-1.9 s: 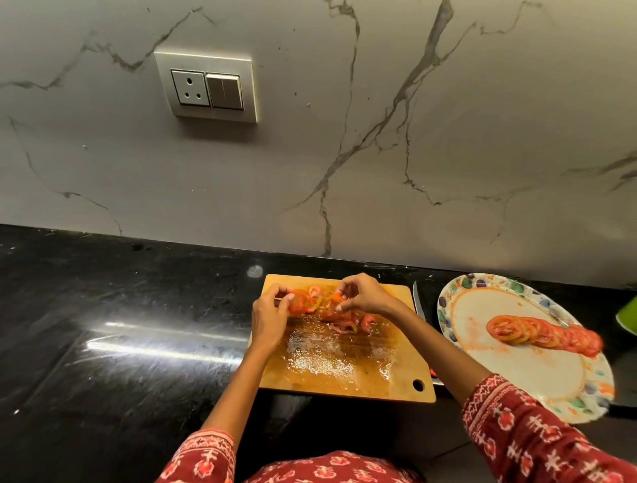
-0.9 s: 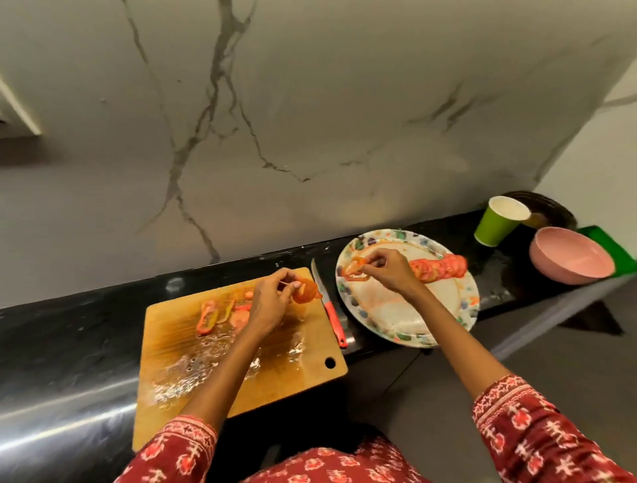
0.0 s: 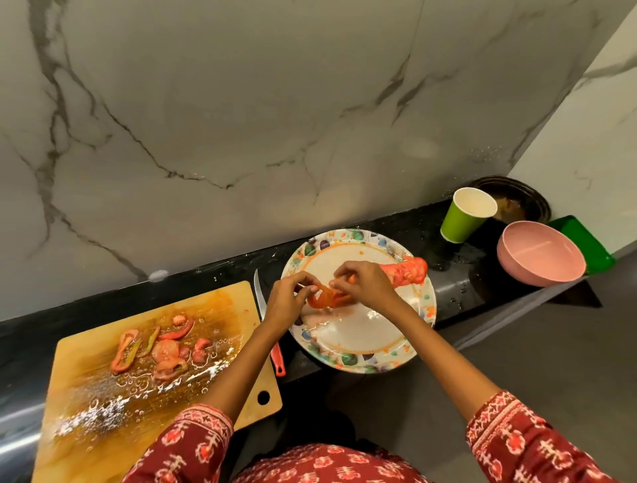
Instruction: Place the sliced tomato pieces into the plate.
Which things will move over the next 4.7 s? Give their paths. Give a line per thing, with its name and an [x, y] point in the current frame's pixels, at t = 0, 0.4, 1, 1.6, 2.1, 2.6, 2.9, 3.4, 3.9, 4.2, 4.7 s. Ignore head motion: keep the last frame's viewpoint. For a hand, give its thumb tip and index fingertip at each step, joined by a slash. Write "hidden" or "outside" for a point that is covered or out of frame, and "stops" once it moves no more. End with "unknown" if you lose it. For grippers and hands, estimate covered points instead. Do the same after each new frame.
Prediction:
round tomato slice: [320, 297] [334, 286] [333, 299] [332, 299] [330, 299] [330, 299] [330, 299] [330, 299] [330, 299] [330, 299] hidden
small round tomato slice: [165, 351] [165, 351] [165, 351] [165, 351] [165, 351] [156, 355] [131, 358] [109, 383] [88, 381] [91, 376] [150, 349]
long oval tomato slice: [125, 351] [125, 351] [125, 351] [125, 351] [125, 351] [125, 351] [125, 351] [125, 351] [122, 359] [123, 343] [185, 314]
left hand: [313, 287]/[320, 286] [329, 289]/[329, 274] [327, 297]/[324, 277] [262, 300]/[262, 281] [121, 363]/[120, 341] [93, 383]/[92, 360] [123, 367]/[120, 345] [104, 380]/[103, 382] [79, 376]/[77, 375] [83, 372]/[79, 373] [147, 343]/[145, 343]
right hand: [334, 282]/[335, 275] [339, 274]/[340, 274] [342, 277]/[346, 275] [284, 282]/[292, 285] [181, 332]/[186, 332] [163, 353]/[161, 350] [134, 358]/[136, 349] [149, 340]/[143, 331] [119, 357]/[117, 348] [119, 327]/[118, 324] [192, 302]/[188, 300]

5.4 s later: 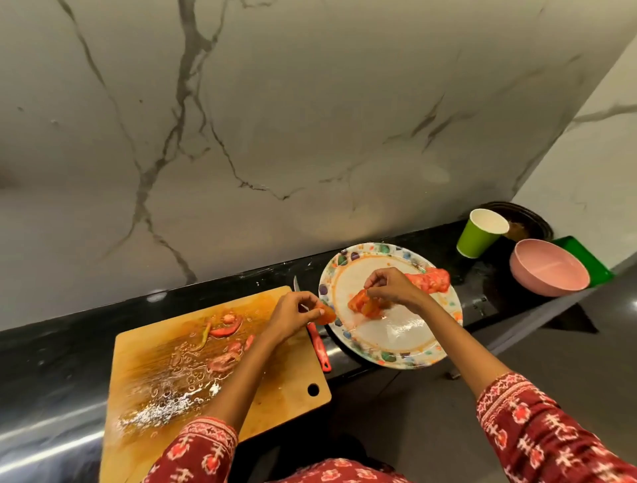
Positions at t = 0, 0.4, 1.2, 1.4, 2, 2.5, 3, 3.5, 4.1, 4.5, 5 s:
small round tomato slice: [324, 315] [332, 311] [345, 302] [343, 303] [355, 312] stops
ragged tomato slice: [222, 364] [222, 364] [222, 364] [222, 364] [222, 364] [222, 364] [222, 364] [228, 361] [218, 364] [212, 354] [213, 360]
small red tomato chunk: [249, 344] [249, 344] [249, 344] [249, 344] [249, 344] [249, 344] [249, 344] [251, 348] [249, 340] [250, 329] hidden
left hand: [322, 310]/[323, 308] [329, 305]/[330, 298] [342, 296]/[344, 292] [339, 299]/[344, 294] [355, 304]/[359, 301] [327, 294]/[333, 288] [193, 340]/[196, 329] [219, 358]/[222, 344] [212, 364]/[212, 361] [198, 353]/[198, 349] [185, 346]/[192, 337]
right hand: [368, 292]/[366, 289] [372, 289]/[372, 286] [373, 291]/[368, 288] [372, 295]/[368, 291] [368, 274]/[371, 274] [361, 275]/[364, 275] [268, 322]/[267, 317] [255, 343]/[252, 342] [252, 339]/[251, 338] [253, 332]/[252, 329] [223, 335]/[222, 331]

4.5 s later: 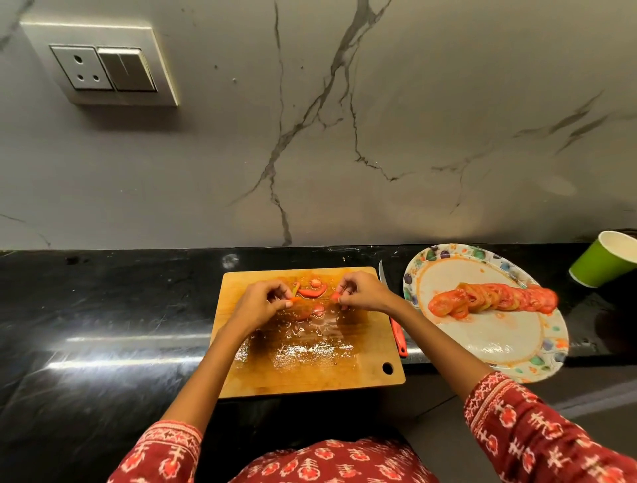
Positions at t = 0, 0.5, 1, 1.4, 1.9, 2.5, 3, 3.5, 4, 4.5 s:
ragged tomato slice: [301, 308] [299, 314] [296, 319] [306, 310] [389, 271] [451, 303] [443, 303] stops
small red tomato chunk: [335, 297] hidden hidden hidden hidden hidden hidden hidden [338, 299] [336, 283]
left hand: [289, 304]/[292, 299] [278, 296]/[285, 290] [266, 294]/[271, 290] [270, 292]/[275, 288] [323, 287]/[328, 283] [388, 299]/[392, 297] [345, 281]/[349, 274] [285, 285]/[286, 278] [287, 292]/[287, 280] [287, 298]/[288, 283]
right hand: [338, 300]/[337, 297] [312, 295]/[310, 291] [296, 306]/[296, 307] [305, 305]/[304, 299] [389, 267]/[385, 263] [451, 293]/[447, 291] [421, 276]/[422, 277] [330, 299]/[331, 295] [332, 289]/[331, 287] [335, 280]/[334, 281]

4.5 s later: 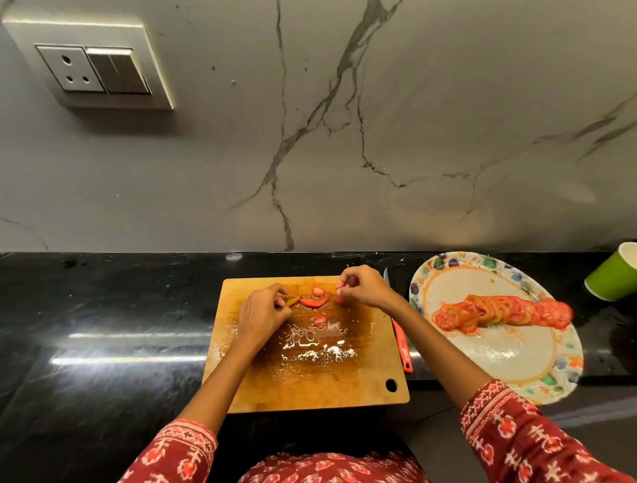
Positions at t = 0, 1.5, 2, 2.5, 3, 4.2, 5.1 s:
yellow-green tomato strip: [293, 301] [451, 322] [449, 322] [449, 322] [449, 322] [449, 322] hidden
curved red tomato strip: [315, 303] [315, 303] [315, 303] [315, 303] [316, 301] [407, 277] [445, 322]
small tomato piece: [320, 321] [320, 321] [320, 321] [320, 321] [320, 321] [332, 317] [428, 321]
left hand: [288, 307]/[289, 292] [446, 329]/[440, 313] [406, 318]/[399, 306] [293, 313]/[286, 303] [288, 307]/[288, 296] [336, 314]/[336, 312] [425, 318]/[428, 318]
right hand: [338, 291]/[337, 291] [456, 287]/[459, 289] [432, 286]/[435, 289] [338, 296]/[334, 290] [314, 301]/[314, 298] [411, 272]/[411, 270] [441, 313]/[441, 308]

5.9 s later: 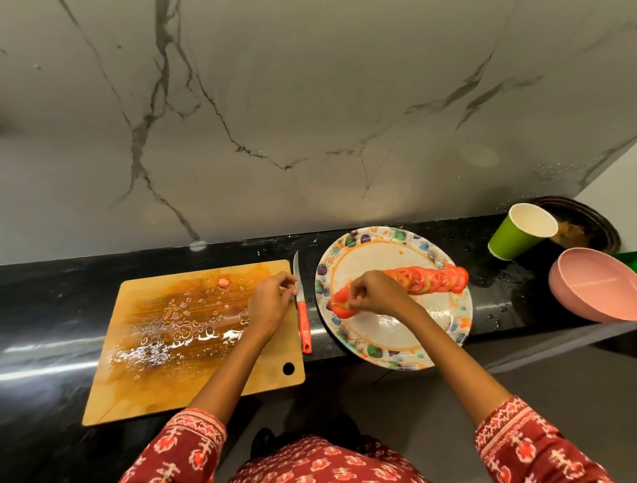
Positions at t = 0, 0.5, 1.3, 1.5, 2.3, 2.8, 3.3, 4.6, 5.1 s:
tiny round tomato end: [223, 283] [223, 283] [228, 284] [229, 285] [319, 288] [334, 288] [338, 294] hidden hidden
left hand: [294, 286]/[296, 278] [263, 294]/[259, 286] [230, 281]/[226, 279] [231, 281]/[229, 278] [319, 287]/[320, 282] [342, 308]/[336, 276] [332, 287]/[341, 279] [338, 294]/[343, 286] [351, 316]/[347, 274]
right hand: [346, 302]/[350, 301] [344, 315]/[346, 313] [357, 314]/[356, 301] [349, 304]/[349, 291] [362, 287]/[366, 276] [355, 312]/[362, 300] [353, 297]/[355, 290] [363, 284]/[369, 282] [391, 281]/[393, 276]

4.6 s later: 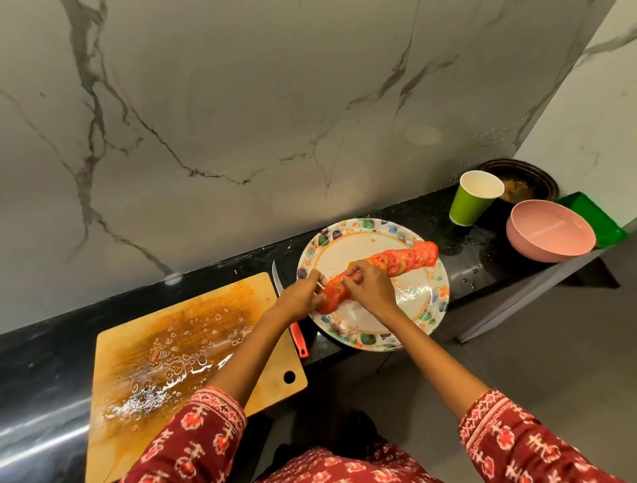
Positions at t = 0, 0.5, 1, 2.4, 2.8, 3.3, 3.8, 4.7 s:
left hand: [322, 293]/[325, 284] [339, 310]/[327, 272] [332, 301]/[321, 270] [358, 291]/[338, 254] [362, 284]/[350, 251] [362, 283]/[347, 253] [354, 273]/[346, 256] [388, 276]/[373, 243]
right hand: [343, 278]/[348, 275] [369, 269]/[370, 264] [348, 288]/[336, 265] [365, 284]/[367, 242] [379, 275]/[375, 240] [363, 283]/[353, 248] [365, 284]/[354, 247] [431, 262]/[421, 235]

